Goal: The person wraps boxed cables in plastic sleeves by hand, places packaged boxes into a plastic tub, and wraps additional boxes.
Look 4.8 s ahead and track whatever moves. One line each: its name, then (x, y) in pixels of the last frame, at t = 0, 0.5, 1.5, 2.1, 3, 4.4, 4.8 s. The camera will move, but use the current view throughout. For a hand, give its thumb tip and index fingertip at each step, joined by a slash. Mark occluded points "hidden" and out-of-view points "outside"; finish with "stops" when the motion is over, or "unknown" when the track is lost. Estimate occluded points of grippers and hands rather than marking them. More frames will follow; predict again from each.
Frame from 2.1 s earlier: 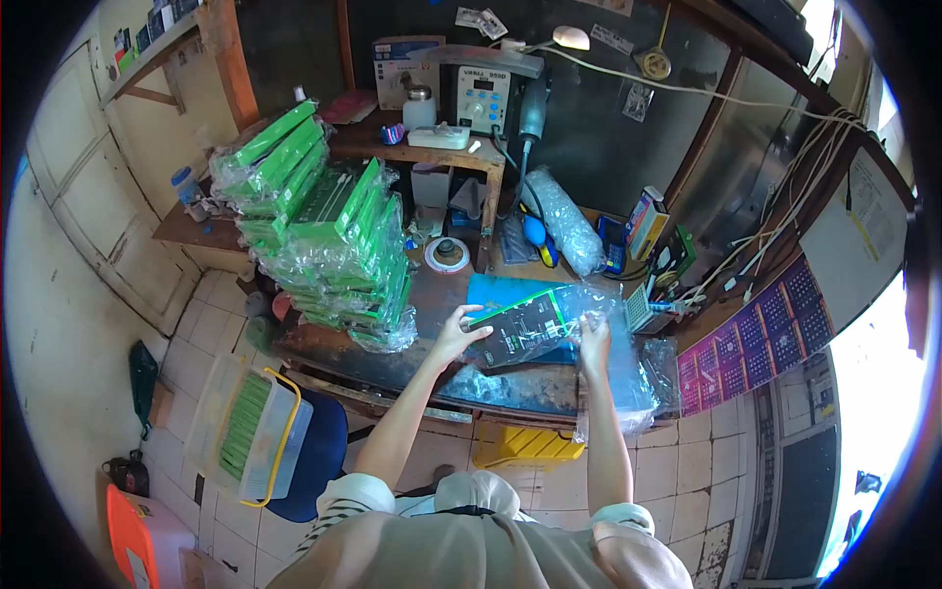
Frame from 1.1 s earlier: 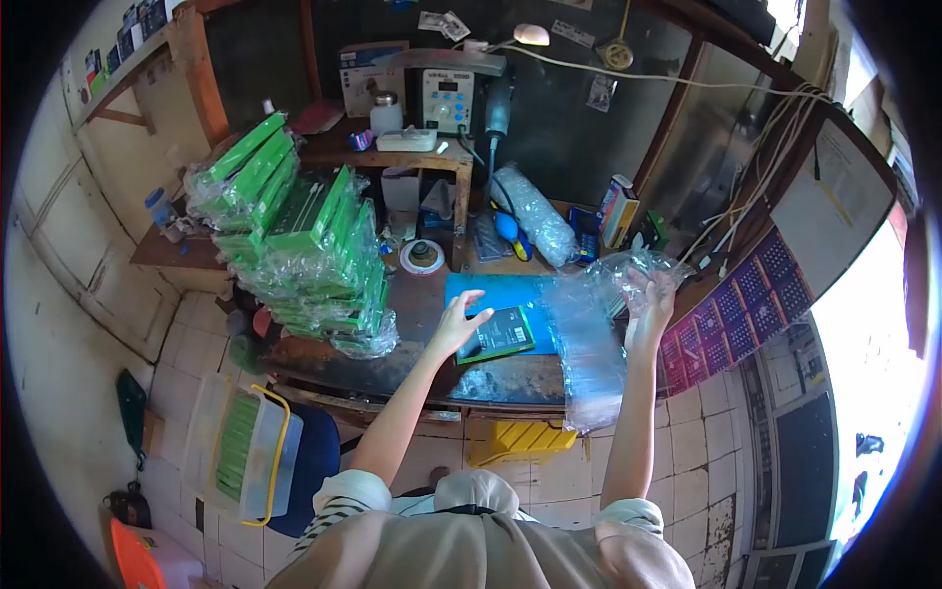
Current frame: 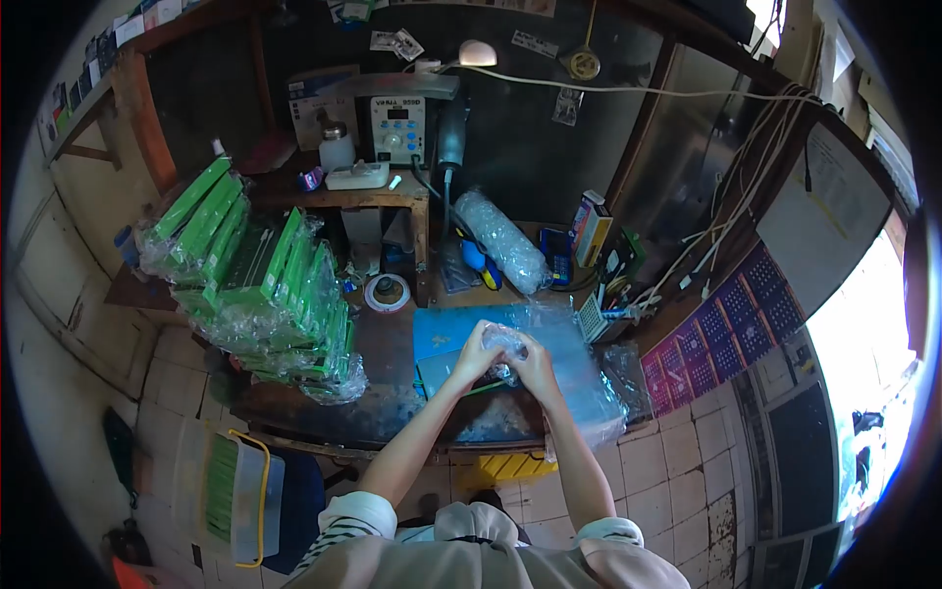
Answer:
crinkled clear plastic wrapper: (503, 343) (538, 291) hidden hidden hidden hidden hidden
flat clear plastic sleeve: hidden hidden hidden hidden (569, 406) (433, 382) (430, 377)
left hand: (504, 349)/(500, 327) (527, 283)/(523, 270) (516, 274)/(516, 274) (516, 293)/(516, 277) (556, 390)/(550, 365) (365, 388)/(364, 383) (372, 390)/(364, 382)
right hand: (502, 357)/(506, 329) (542, 299)/(548, 288) (512, 288)/(509, 280) (575, 312)/(567, 296) (582, 386)/(583, 385) (512, 371)/(522, 357) (498, 363)/(506, 360)

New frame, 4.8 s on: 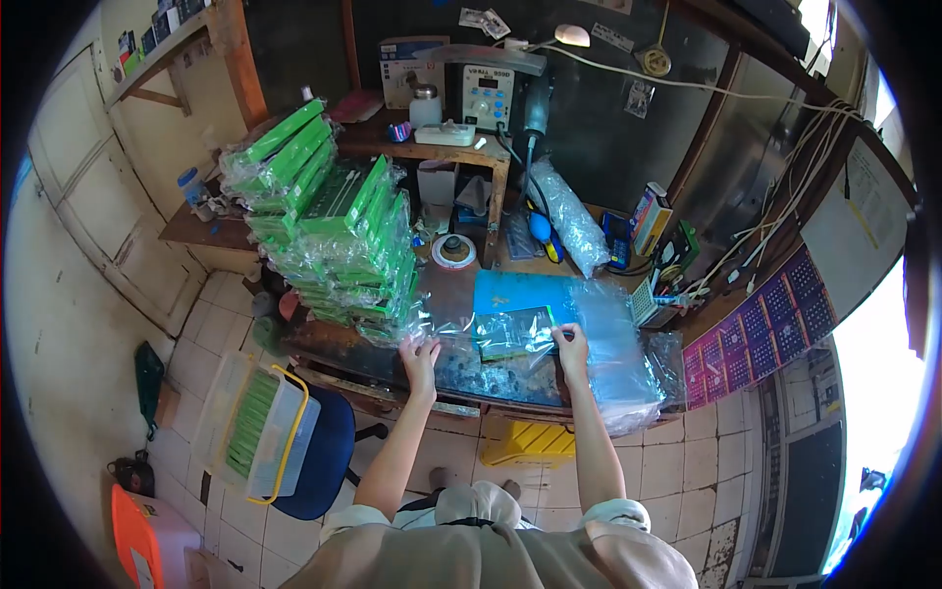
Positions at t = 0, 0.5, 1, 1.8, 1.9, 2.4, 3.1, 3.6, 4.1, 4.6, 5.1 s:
black and green cable box: (515, 333) (515, 333) (515, 333) (515, 333) (515, 333) (515, 333) (515, 333) (515, 333) (521, 332) (564, 287) (590, 252)
flat clear plastic sleeve: (486, 333) (494, 329) (473, 347) (477, 373) (478, 372) (480, 377) (460, 364) (473, 354) (481, 351) (481, 346) (487, 358)
left hand: (429, 337)/(422, 329) (524, 328)/(523, 302) (477, 328)/(476, 321) (486, 305)/(483, 303) (485, 304)/(480, 303) (480, 330)/(480, 312) (466, 321)/(460, 318) (471, 312)/(467, 309) (472, 298)/(474, 295) (479, 293)/(482, 289) (505, 315)/(507, 309)
right hand: (551, 330)/(559, 329) (538, 315)/(552, 305) (536, 304)/(547, 270) (520, 315)/(519, 312) (520, 312)/(519, 309) (496, 322)/(501, 317) (500, 332)/(505, 328) (514, 322)/(508, 305) (537, 355)/(530, 306) (580, 309)/(591, 290) (566, 282)/(580, 261)

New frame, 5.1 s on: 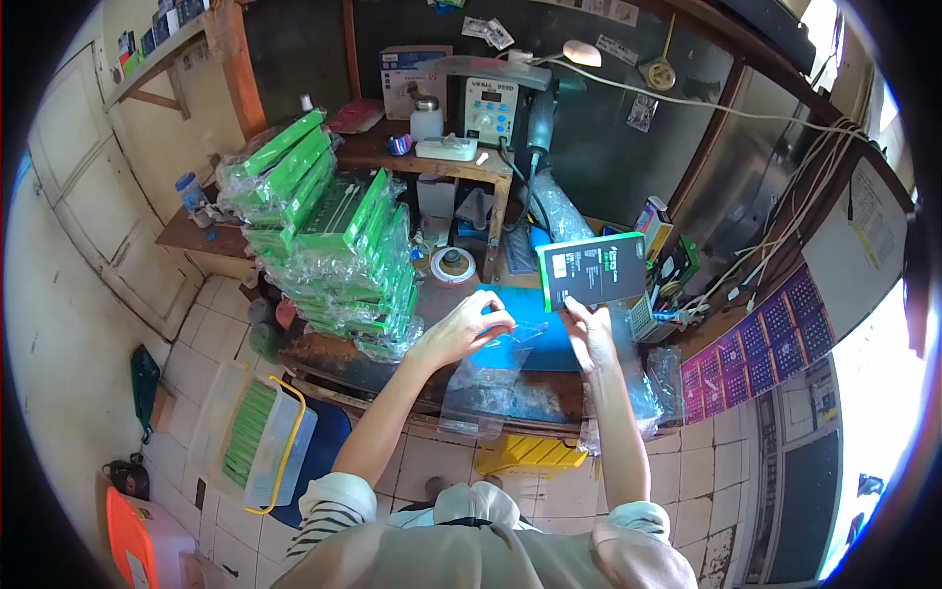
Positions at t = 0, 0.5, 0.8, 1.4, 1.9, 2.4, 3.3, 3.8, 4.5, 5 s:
black and green cable box: (592, 271) (555, 282) (557, 291) (551, 304) (538, 304) (539, 301) (536, 337) (536, 350) (550, 338) (553, 317)
flat clear plastic sleeve: (487, 378) (482, 383) (488, 386) (487, 390) (486, 392) (492, 386) (509, 386) stops
left hand: (505, 335)/(508, 329) (498, 337)/(503, 329) (491, 333)/(492, 323) (484, 344)/(485, 333) (484, 354)/(480, 346) (475, 313)/(470, 311) (492, 315)/(490, 315) (495, 315)/(494, 313) (496, 338)/(498, 308) (498, 340)/(501, 291)
right hand: (568, 303)/(582, 280) (541, 314)/(544, 303) (546, 326)/(548, 311) (547, 343)/(545, 326) (539, 346)/(537, 328) (539, 334)/(541, 309) (544, 343)/(547, 324) (548, 351)/(551, 331) (546, 343)/(556, 326) (544, 342)/(551, 325)

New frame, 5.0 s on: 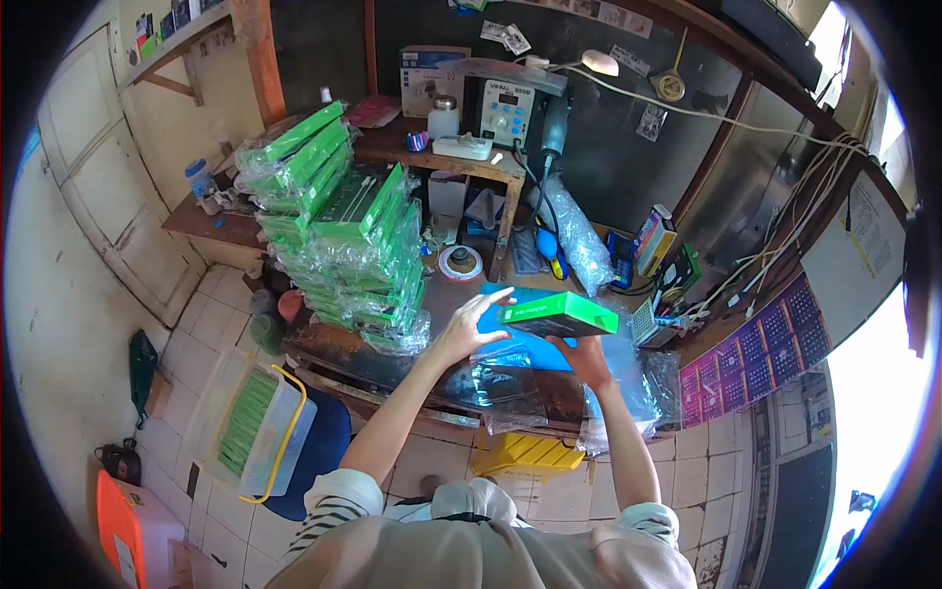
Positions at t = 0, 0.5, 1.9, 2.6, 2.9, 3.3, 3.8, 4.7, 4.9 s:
black and green cable box: (559, 315) (543, 272) (500, 245) (500, 249) (525, 270) (560, 268) (589, 267) (552, 331) (544, 339)
flat clear plastic sleeve: (512, 381) (516, 375) (538, 374) (527, 375) (515, 377) (503, 364) (504, 361) (501, 351) (510, 365)
left hand: (506, 334)/(511, 287) (509, 312)/(498, 269) (501, 302)/(476, 259) (497, 298)/(479, 263) (507, 314)/(492, 275) (499, 311)/(492, 282) (505, 302)/(503, 296) (491, 296)/(491, 290) (505, 290)/(505, 283)
right hand: (550, 339)/(557, 322) (546, 331)/(570, 289) (553, 311)/(562, 302) (546, 316)/(563, 288) (538, 311)/(566, 265) (556, 299)/(569, 281) (571, 289)/(575, 277) (558, 328)/(567, 311) (533, 314)/(535, 296)

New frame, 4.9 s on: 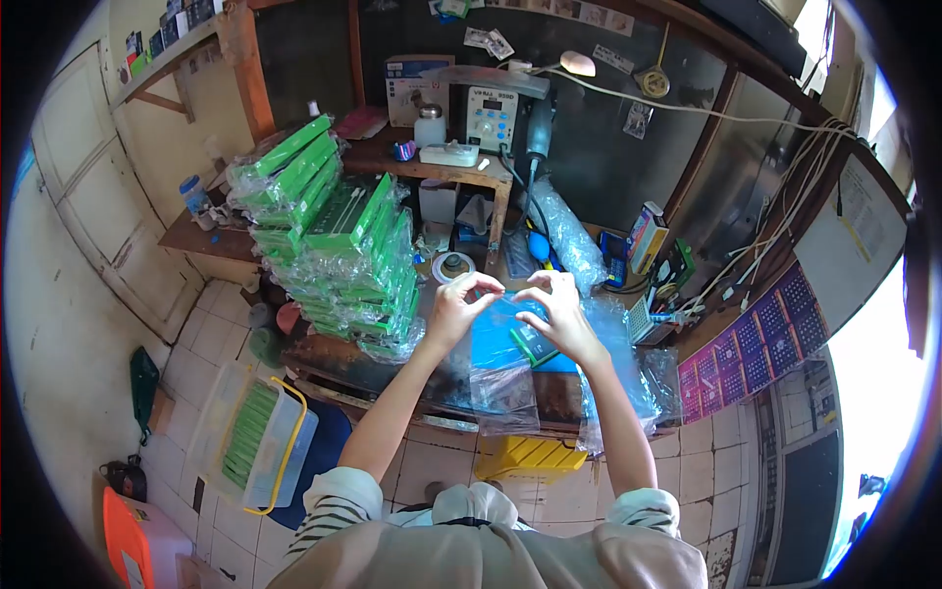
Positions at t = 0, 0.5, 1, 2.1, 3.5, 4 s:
black and green cable box: (542, 340) (542, 340) (542, 340) (542, 340) (551, 331) (552, 322)
flat clear plastic sleeve: (503, 368) (452, 372) (443, 379) (497, 395) (518, 385) (512, 377)
left hand: (496, 294)/(495, 288) (470, 300)/(477, 308) (454, 317)/(460, 325) (527, 329)/(524, 301) (522, 323)/(518, 327) (516, 316)/(513, 321)
right hand: (524, 317)/(526, 299) (514, 303)/(519, 300) (514, 327)/(512, 306) (536, 333)/(532, 331) (554, 345)/(550, 344) (545, 338)/(552, 334)

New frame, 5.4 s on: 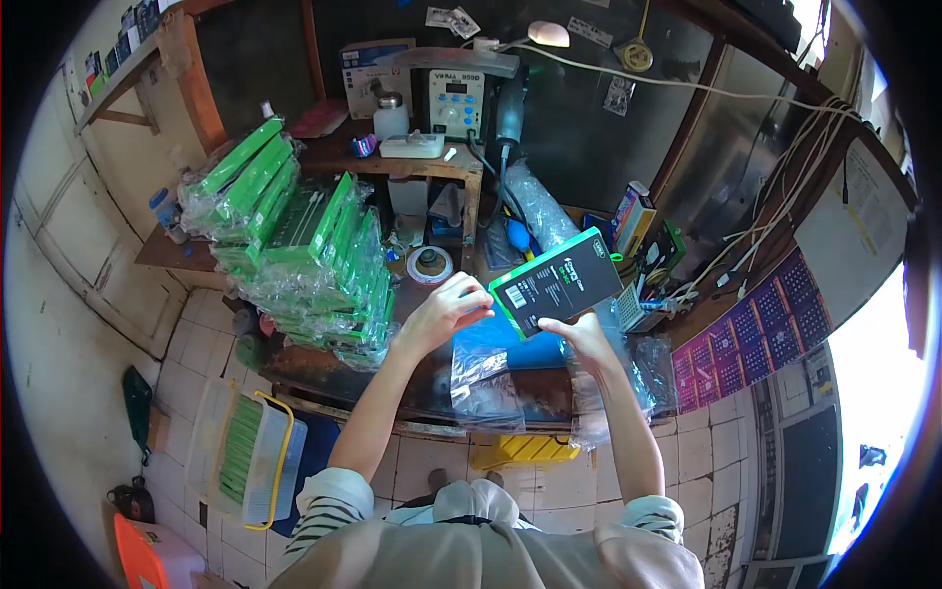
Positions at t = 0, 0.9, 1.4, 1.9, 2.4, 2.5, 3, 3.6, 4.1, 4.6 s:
black and green cable box: (556, 283) (553, 296) (552, 303) (542, 299) (545, 298) (544, 291) (533, 289) (514, 293) (516, 308) (517, 314)
flat clear plastic sleeve: (489, 375) (498, 375) (503, 378) (505, 382) (502, 380) (502, 379) (503, 383) (514, 382) (513, 376) (517, 368)
left hand: (489, 316)/(485, 305) (487, 306)/(490, 304) (488, 308)/(485, 306) (483, 320)/(469, 312) (501, 331)/(494, 294) (501, 327)/(493, 289) (500, 331)/(493, 283) (492, 334)/(460, 241) (495, 319)/(483, 264) (498, 303)/(487, 282)
right hand: (541, 323)/(546, 301) (540, 327)/(552, 302) (545, 334)/(554, 312) (540, 335)/(549, 309) (541, 335)/(551, 308) (536, 334)/(548, 298) (531, 338)/(551, 281) (529, 338)/(566, 259) (531, 322)/(553, 262) (533, 296)/(544, 273)

